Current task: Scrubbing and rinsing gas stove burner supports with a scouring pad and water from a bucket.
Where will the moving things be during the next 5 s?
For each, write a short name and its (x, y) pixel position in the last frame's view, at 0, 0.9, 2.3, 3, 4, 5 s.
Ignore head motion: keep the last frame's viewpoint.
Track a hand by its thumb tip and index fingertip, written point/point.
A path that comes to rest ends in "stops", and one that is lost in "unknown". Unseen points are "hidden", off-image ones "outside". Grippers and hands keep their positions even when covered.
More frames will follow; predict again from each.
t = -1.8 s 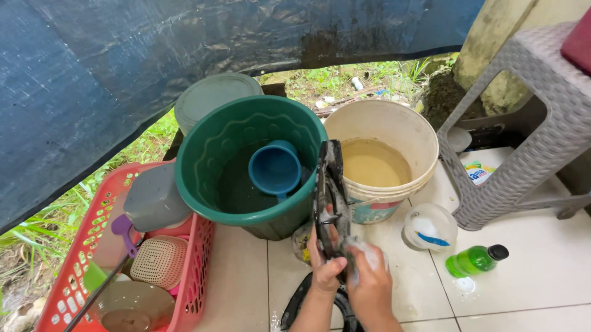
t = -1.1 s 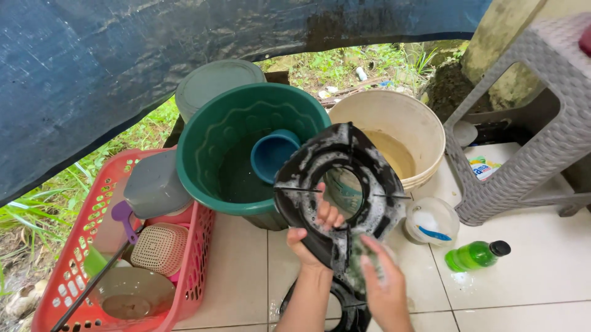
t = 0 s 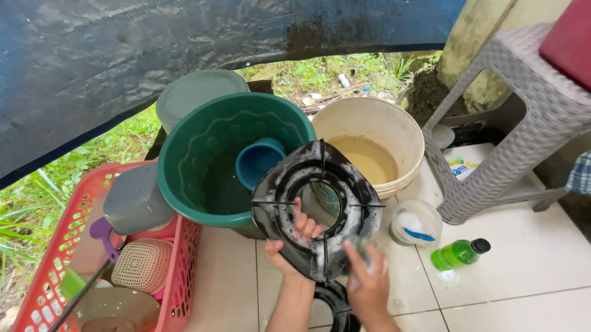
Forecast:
black square burner support: (319, 208) (327, 234) (357, 233) (370, 235) (376, 233) (353, 215)
green scouring pad: (360, 258) (374, 243) (354, 248) (371, 240) (373, 231) (465, 250)
left hand: (278, 242)/(298, 200) (297, 236)/(319, 214) (332, 236)/(344, 234) (350, 259)/(351, 238) (347, 241)/(343, 255) (323, 231)/(326, 232)
right hand: (357, 268)/(346, 244) (361, 245)/(367, 238) (344, 259)/(343, 241) (361, 250)/(356, 228) (365, 239)/(372, 214) (517, 229)/(481, 215)

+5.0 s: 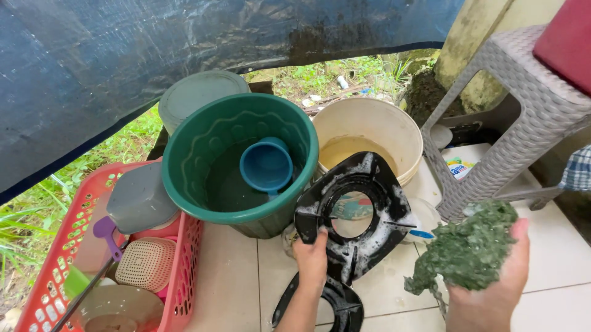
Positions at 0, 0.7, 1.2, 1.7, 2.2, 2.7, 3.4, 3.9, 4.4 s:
black square burner support: (353, 216) (354, 210) (362, 218) (394, 233) (385, 247) (386, 256) (379, 258) (377, 249) (371, 240)
green scouring pad: (464, 249) (385, 242) (406, 246) (449, 234) (410, 218) (349, 248) (405, 218) (407, 218) (359, 235)
left hand: (324, 232)/(326, 233) (326, 234)/(323, 221) (332, 242)/(333, 225) (380, 282)/(385, 268) (342, 236)/(345, 252) (337, 241)/(347, 251) (334, 241)/(340, 262) (326, 239)/(336, 259) (315, 233)/(329, 257)
right hand: (516, 228)/(480, 214) (374, 248)/(374, 235) (406, 230)/(395, 214) (458, 217)/(447, 210) (400, 225)/(410, 211) (341, 248)/(350, 236) (396, 220)/(400, 216) (397, 218)/(411, 208) (356, 250)/(356, 232)

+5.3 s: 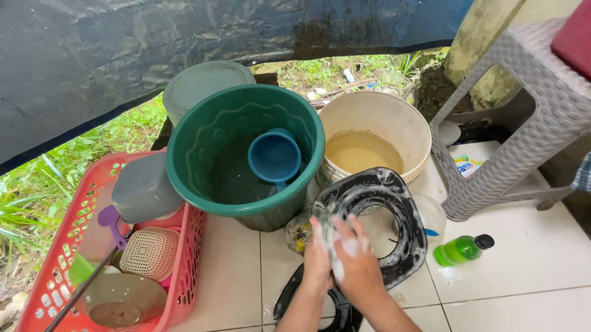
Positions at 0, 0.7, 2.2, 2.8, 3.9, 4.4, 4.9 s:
black square burner support: (372, 231) (346, 203) (333, 206) (361, 222) (336, 203) (337, 204) (331, 200)
green scouring pad: (338, 235) (361, 256) (361, 266) (435, 237) (388, 253) (341, 264) (357, 264)
left hand: (312, 223)/(336, 223) (284, 216)/(309, 210) (290, 225)/(311, 225) (308, 213)/(322, 219) (286, 227)/(308, 235) (289, 229)/(307, 244) (282, 223)/(304, 232)
right hand: (335, 255)/(336, 242) (349, 271)/(350, 262) (364, 269)/(367, 253) (451, 218)/(433, 209) (399, 245)/(394, 240) (333, 273)/(333, 266) (358, 268)/(360, 252)

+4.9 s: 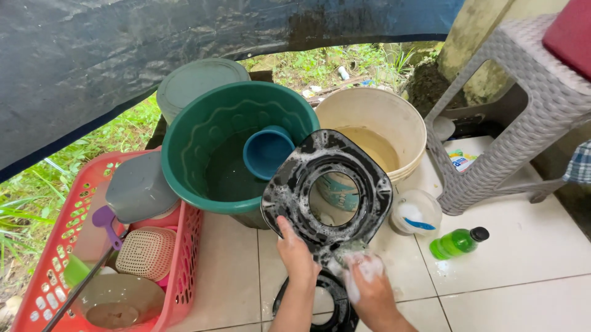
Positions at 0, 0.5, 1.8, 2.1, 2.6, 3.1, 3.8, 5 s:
black square burner support: (329, 196) (327, 203) (343, 210) (337, 207) (359, 225) (368, 234) (371, 247) (362, 247)
green scouring pad: (356, 260) (356, 260) (344, 246) (359, 243) (384, 195) (326, 223) (356, 214) (377, 222)
left hand: (280, 221)/(302, 229) (277, 222)/(298, 227) (293, 224)/(303, 218) (287, 225)/(305, 225) (311, 225)/(314, 220) (323, 227)/(326, 223) (331, 233)/(330, 249) (326, 232)/(323, 251)
right hand: (356, 264)/(358, 249) (354, 272)/(355, 257) (345, 253)/(343, 241) (353, 252)/(344, 241) (374, 205)/(374, 196) (324, 235)/(319, 221) (348, 227)/(346, 212) (356, 237)/(350, 223)

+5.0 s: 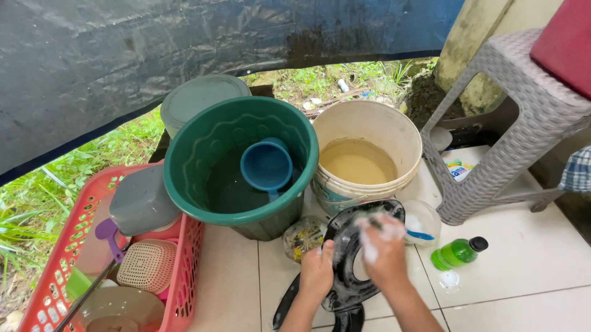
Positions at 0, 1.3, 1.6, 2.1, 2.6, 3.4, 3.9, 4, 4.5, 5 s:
black square burner support: (363, 254) (349, 241) (333, 221) (365, 239) (407, 249) (343, 254) (334, 316) (333, 320) (330, 316) (326, 309)
green scouring pad: (377, 229) (398, 231) (383, 265) (371, 248) (406, 251) (441, 252) (411, 218) stops
left hand: (327, 239)/(324, 258) (313, 230)/(317, 242) (294, 227)/(310, 233) (334, 243)/(340, 259) (345, 241)/(339, 237) (310, 254)/(318, 247) (307, 298)/(307, 290) (307, 306)/(307, 301) (309, 298)/(301, 295) (303, 279)/(289, 269)
right hand: (357, 243)/(351, 230) (389, 244)/(384, 213) (394, 260)/(383, 231) (353, 253)/(375, 229) (414, 241)/(406, 237) (460, 232)/(444, 229) (389, 252)/(385, 251) (370, 278)/(376, 274) (358, 283)/(365, 283) (359, 276)/(368, 275)

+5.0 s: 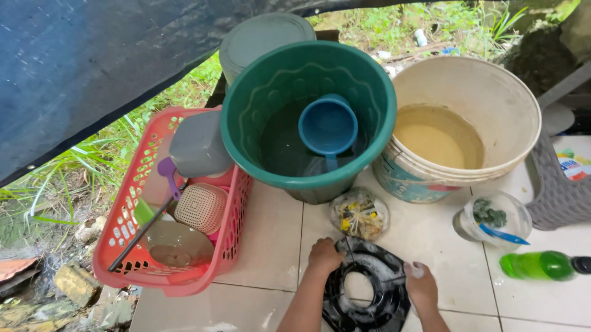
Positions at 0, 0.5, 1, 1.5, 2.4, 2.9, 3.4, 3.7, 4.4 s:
black square burner support: (364, 287) (361, 279) (361, 279) (361, 279) (366, 295) (366, 281) (365, 278) (367, 283) (397, 263)
blue plastic water dipper: (328, 126) (328, 125) (323, 89) (442, 132) (493, 110) (450, 141) (424, 153) (429, 132) (444, 210)
left hand: (344, 253)/(330, 239) (323, 120)/(319, 99) (300, 69)/(310, 48) (393, 101)/(417, 68) (362, 235)/(354, 244) (345, 275)/(336, 260) (344, 275)/(336, 272) (345, 270)/(338, 268) (384, 232)/(370, 229)
right hand: (406, 262)/(416, 262) (420, 255)/(427, 251) (432, 226)/(434, 218) (481, 197)/(441, 195) (492, 168)/(522, 174) (447, 147)/(450, 145) (433, 147)/(452, 146) (453, 135)/(486, 138) (485, 205)/(533, 201)

